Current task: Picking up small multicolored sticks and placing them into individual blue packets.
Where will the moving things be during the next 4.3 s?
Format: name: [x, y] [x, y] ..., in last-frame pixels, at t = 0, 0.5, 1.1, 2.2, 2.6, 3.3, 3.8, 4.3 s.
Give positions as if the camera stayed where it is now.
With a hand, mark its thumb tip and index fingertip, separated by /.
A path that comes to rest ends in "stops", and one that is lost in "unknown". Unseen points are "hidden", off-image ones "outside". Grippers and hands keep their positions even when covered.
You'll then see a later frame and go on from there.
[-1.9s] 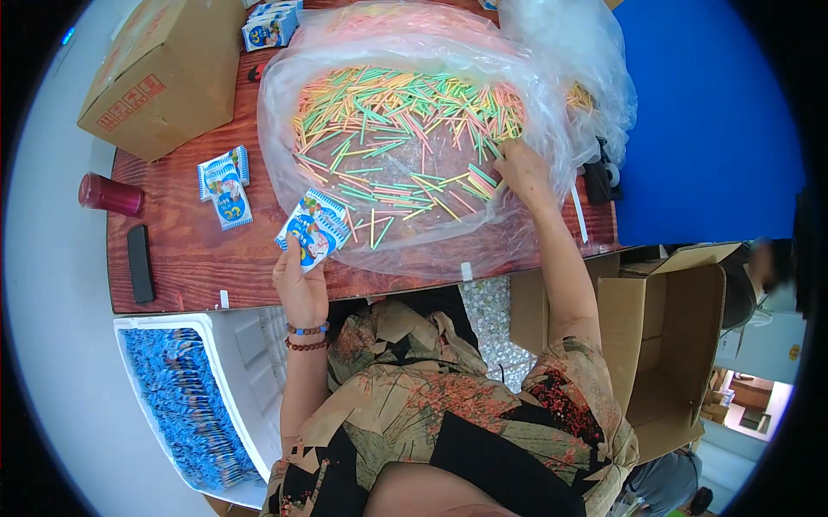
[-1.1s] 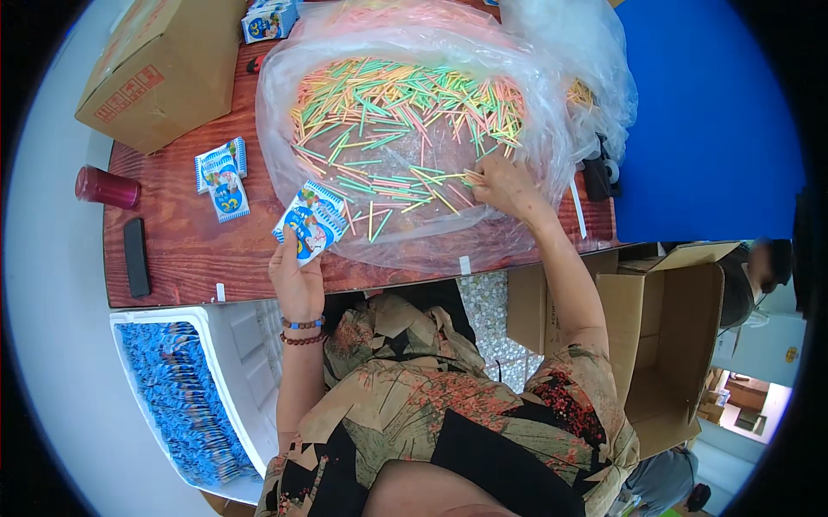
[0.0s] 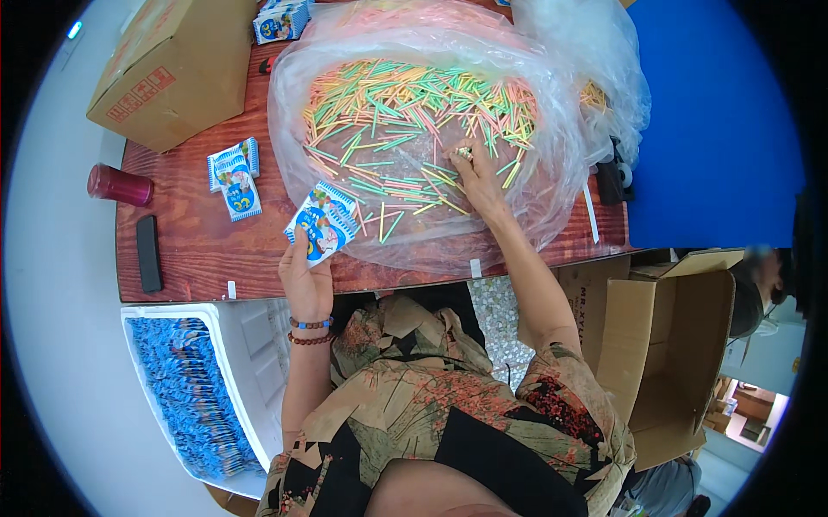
blue and white packet: [314, 233] [340, 220] [326, 224] [331, 226] [319, 219] [319, 221] [309, 220] [257, 240]
bunch of multicolored sticks: [464, 153] [441, 154] [377, 193] [375, 202] hidden hidden hidden hidden
single green stick: hidden hidden hidden hidden hidden [373, 173] [334, 204] hidden
left hand: [297, 233]/[311, 225] [320, 212]/[332, 201] [308, 216]/[321, 205] [309, 219]/[321, 208] [300, 218]/[316, 201] [298, 220]/[314, 202] [283, 226]/[298, 209] [223, 260]/[225, 239]
right hand: [457, 157]/[457, 153] [455, 139]/[446, 125] [386, 187]/[382, 178] [372, 201]/[370, 192] [408, 178]/[402, 161] [390, 160]/[390, 146] [320, 209]/[311, 202] [283, 227]/[277, 225]

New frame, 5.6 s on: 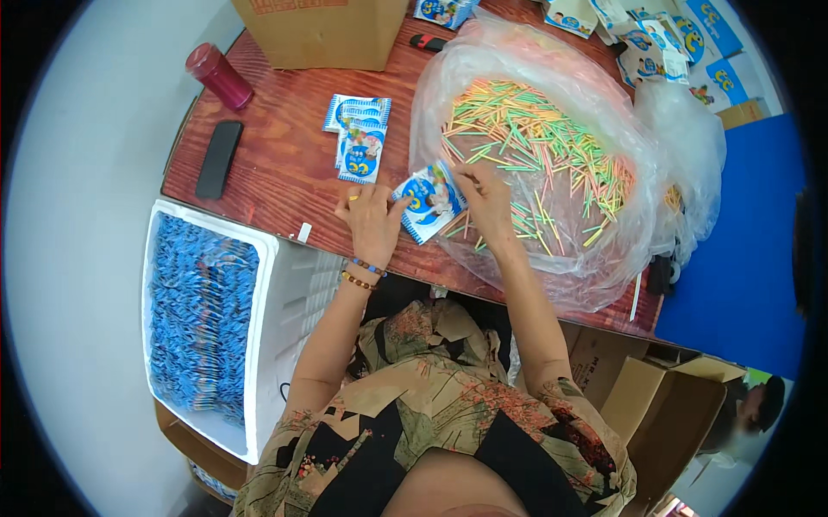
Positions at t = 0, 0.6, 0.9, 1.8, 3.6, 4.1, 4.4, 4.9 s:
blue and white packet: [430, 196] [440, 202] [450, 214] [447, 222] [432, 218] [433, 219] [436, 219] [440, 223]
bunch of yellow and orange sticks: hidden hidden hidden hidden [541, 109] [555, 108] [565, 107] [521, 172]
left hand: [405, 201]/[393, 201] [413, 193]/[417, 190] [422, 204]/[426, 200] [424, 210]/[430, 206] [398, 209]/[416, 211] [399, 209]/[418, 211] stops
right hand: [460, 176]/[458, 170] [457, 200]/[452, 194] [464, 214]/[460, 212] [466, 219]/[463, 223] [547, 120]/[544, 110] [550, 110]/[550, 100] [557, 108]/[553, 103] [513, 169]/[511, 163]

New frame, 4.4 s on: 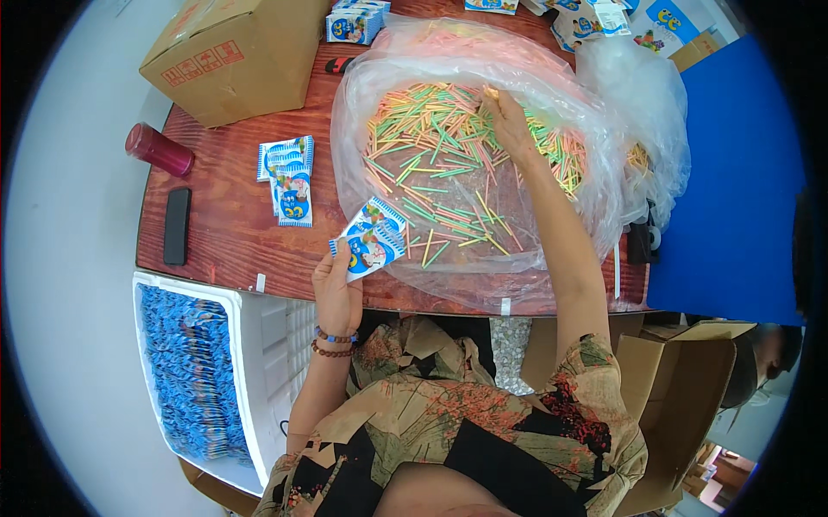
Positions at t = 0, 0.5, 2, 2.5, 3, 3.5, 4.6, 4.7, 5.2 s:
blue and white packet: [366, 249] [368, 252] [373, 241] [344, 227] [287, 248] [291, 203] stops
blue and white packet: [384, 218] [384, 218] [384, 218] [384, 218] [384, 218] [384, 218] [349, 228] [351, 231] [365, 240]
bunch of yellow and orange sticks: [490, 93] [456, 175] [422, 217] [367, 206] hidden hidden hidden hidden hidden
left hand: [336, 246]/[354, 242] [339, 247]/[356, 242] [352, 232]/[368, 224] [325, 233]/[346, 214] [267, 252]/[273, 235] [307, 233]/[298, 221] [341, 228]/[339, 222] [344, 229]/[345, 224] [350, 235]/[354, 230]
right hand: [481, 97]/[479, 92] [446, 174]/[444, 168] [424, 212]/[415, 203] [360, 239]/[363, 192] [319, 233]/[312, 228] [309, 175]/[314, 176] [380, 217]/[384, 215] [380, 221]/[381, 218] [390, 231]/[396, 235]

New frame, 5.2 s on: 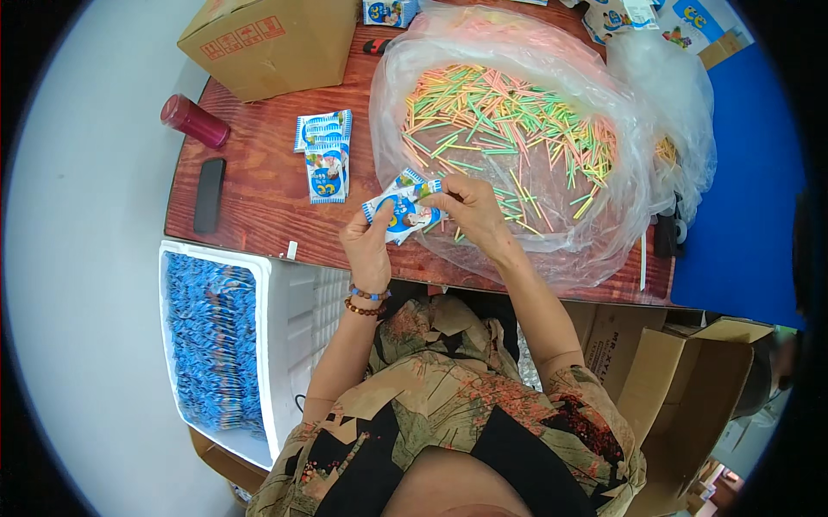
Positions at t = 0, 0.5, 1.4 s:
right hand: [428, 202]/[433, 207] [435, 227]/[431, 206] [514, 130]/[525, 114]

